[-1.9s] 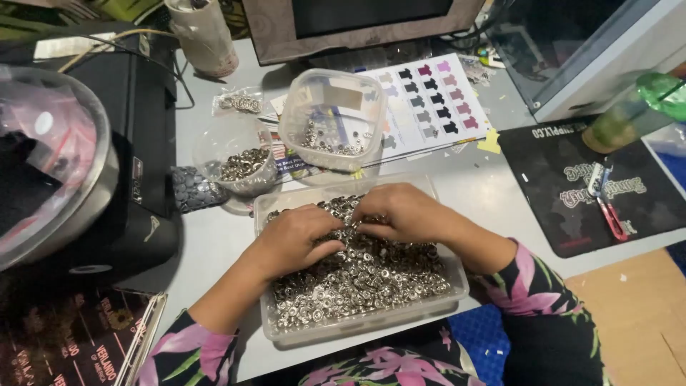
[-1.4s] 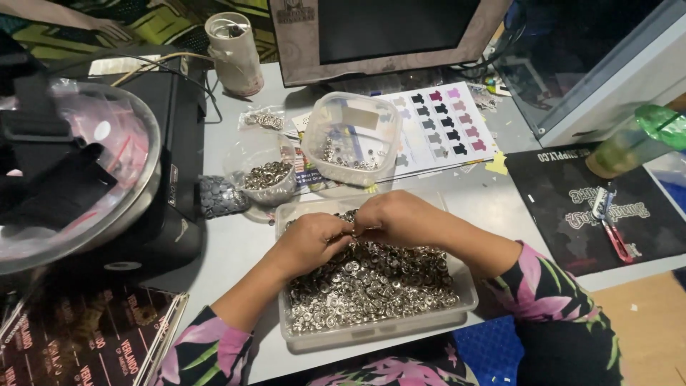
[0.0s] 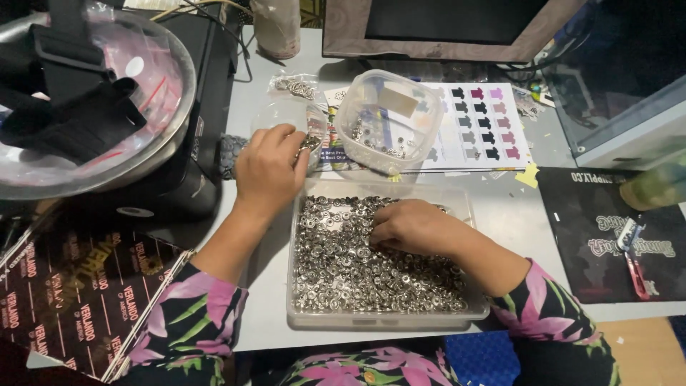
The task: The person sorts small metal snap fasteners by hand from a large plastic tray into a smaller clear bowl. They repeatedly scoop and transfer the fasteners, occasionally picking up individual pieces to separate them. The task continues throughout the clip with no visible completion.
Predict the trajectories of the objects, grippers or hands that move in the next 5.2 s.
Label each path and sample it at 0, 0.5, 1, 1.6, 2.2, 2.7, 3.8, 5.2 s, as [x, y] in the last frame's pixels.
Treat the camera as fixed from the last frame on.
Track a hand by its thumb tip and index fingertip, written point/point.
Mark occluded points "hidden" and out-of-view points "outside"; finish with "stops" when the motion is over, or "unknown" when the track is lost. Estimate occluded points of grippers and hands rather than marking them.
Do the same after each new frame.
small metal snap fastener: hidden hidden [342, 175] [293, 141] hidden hidden hidden hidden
left hand: [309, 149]/[304, 137] [359, 244]/[360, 241] [338, 177]/[332, 182] [292, 142]/[287, 145] [329, 259]/[343, 241] [338, 240]/[341, 245] [357, 228]/[361, 234] [340, 243]/[349, 241]
right hand: [384, 244]/[376, 244] [385, 243]/[378, 241] [403, 208]/[396, 206] [425, 211]/[405, 209] [419, 284]/[403, 288] [422, 223]/[412, 227] [400, 226]/[399, 225] [401, 228]/[396, 225]

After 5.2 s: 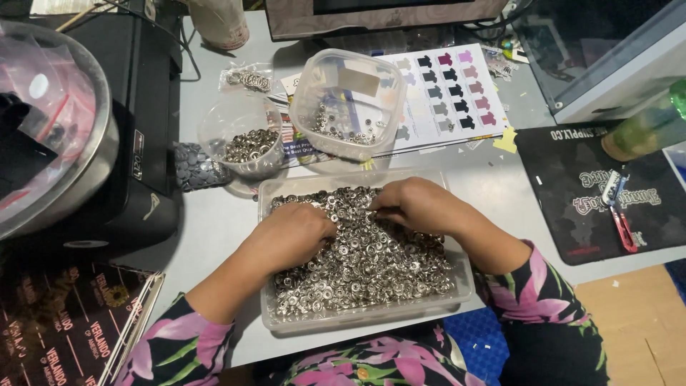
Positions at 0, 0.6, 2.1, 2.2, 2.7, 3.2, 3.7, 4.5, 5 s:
small metal snap fastener: hidden hidden hidden hidden [328, 214] [241, 145] hidden hidden hidden
left hand: [318, 240]/[327, 237] [327, 239]/[331, 236] [322, 224]/[329, 230] [319, 224]/[323, 231] [321, 216]/[340, 183] [239, 144]/[197, 88] [291, 179]/[299, 179] [302, 223]/[300, 228] [301, 202]/[314, 198]
right hand: [378, 216]/[374, 214] [380, 243]/[377, 246] [379, 228]/[376, 226] [380, 228]/[376, 226] [380, 229]/[374, 226] [380, 230]/[374, 226] [380, 230]/[378, 225] [384, 241]/[370, 236] [386, 229]/[376, 225]

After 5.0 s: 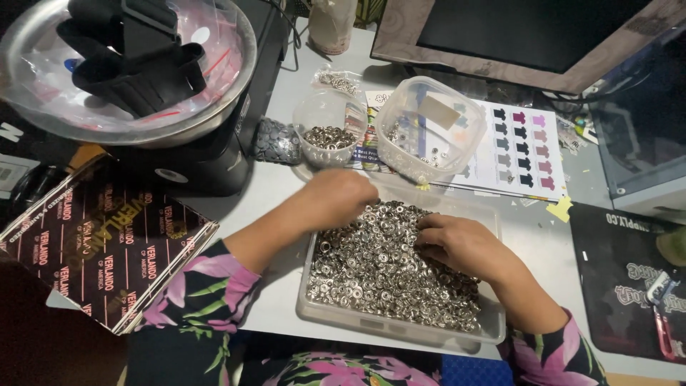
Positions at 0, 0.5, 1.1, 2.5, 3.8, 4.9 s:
small metal snap fastener: [376, 200] [322, 134] hidden hidden hidden hidden
left hand: [360, 202]/[371, 202] [316, 135]/[322, 123] [327, 236]/[327, 243] [332, 146]/[340, 140] [377, 214]/[382, 221] [364, 220]/[374, 217]
right hand: [427, 254]/[418, 247] [427, 252]/[417, 246] [426, 252]/[418, 247] [423, 252]/[416, 241] [438, 234]/[432, 235] [438, 268]/[431, 275]

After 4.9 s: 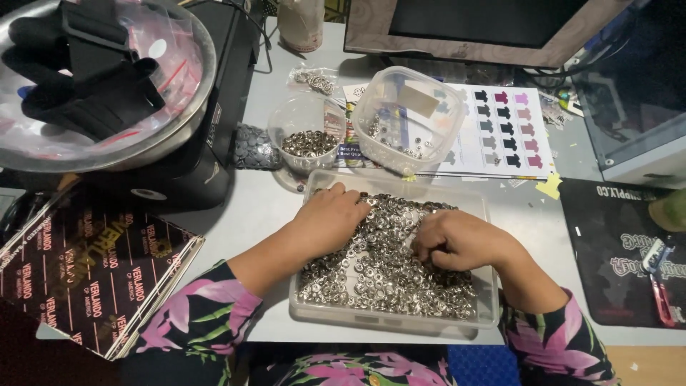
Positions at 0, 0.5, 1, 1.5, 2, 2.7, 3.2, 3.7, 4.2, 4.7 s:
left hand: [349, 216]/[360, 212] [365, 213]/[383, 216] [355, 259]/[368, 252] [368, 233]/[369, 226] [360, 247]/[359, 244] [346, 273]/[357, 270] [369, 223]/[367, 231] [355, 277]/[365, 264] [360, 246]/[360, 249] [384, 248]/[377, 244]
right hand: [427, 257]/[421, 265] [422, 249]/[416, 245] [420, 248]/[408, 235] [415, 260]/[426, 260] [418, 255]/[394, 242] [435, 286]/[426, 277] [430, 232]/[420, 227] [419, 264]/[413, 263] [440, 266]/[442, 262] [416, 253]/[413, 247]

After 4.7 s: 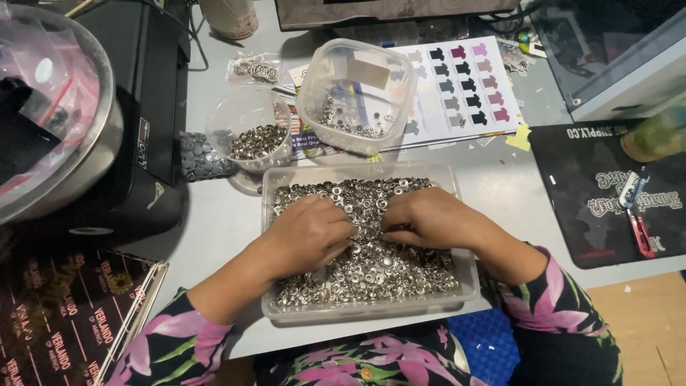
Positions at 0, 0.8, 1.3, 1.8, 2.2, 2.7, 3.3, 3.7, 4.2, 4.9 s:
left hand: [354, 239]/[348, 235] [299, 168]/[293, 160] [235, 134]/[223, 123] [327, 224]/[336, 222] [328, 211]/[327, 219] [334, 210]/[342, 216] [320, 222]/[330, 225] [337, 238]/[346, 227] [329, 281]/[341, 280] [335, 226]/[340, 226]
right hand: [387, 237]/[384, 232] [385, 208]/[381, 202] [387, 220]/[388, 215] [387, 214]/[392, 206] [393, 215]/[387, 203] [402, 199]/[399, 197] [395, 215]/[386, 213] [402, 250]/[391, 246] [417, 278]/[393, 278] [401, 210]/[386, 207]

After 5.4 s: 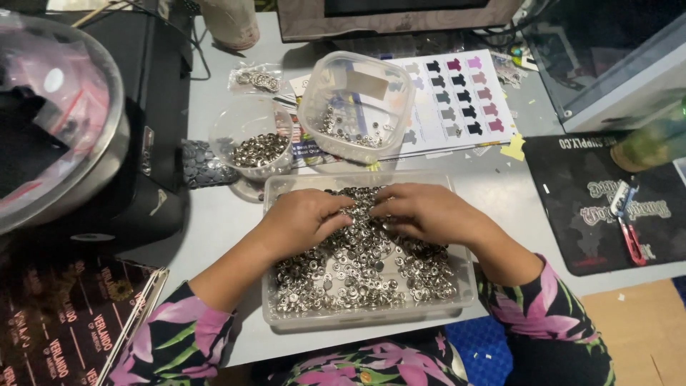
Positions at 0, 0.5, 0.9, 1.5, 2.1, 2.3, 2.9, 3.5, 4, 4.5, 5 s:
left hand: [349, 217]/[352, 203] [294, 219]/[295, 223] [337, 235]/[341, 233] [326, 230]/[339, 216] [329, 231]/[336, 227] [331, 226]/[334, 226] [299, 259]/[301, 259] [298, 267]/[301, 270] [316, 225]/[317, 232] [313, 220]/[318, 225] [331, 218]/[339, 213]
right hand: [388, 228]/[373, 217] [399, 234]/[394, 235] [396, 202]/[388, 201] [392, 234]/[390, 230] [385, 234]/[368, 226] [389, 236]/[357, 228] [391, 231]/[383, 236] [397, 218]/[391, 213] [397, 213]/[387, 210] [399, 208]/[389, 203] [398, 203]/[389, 198]

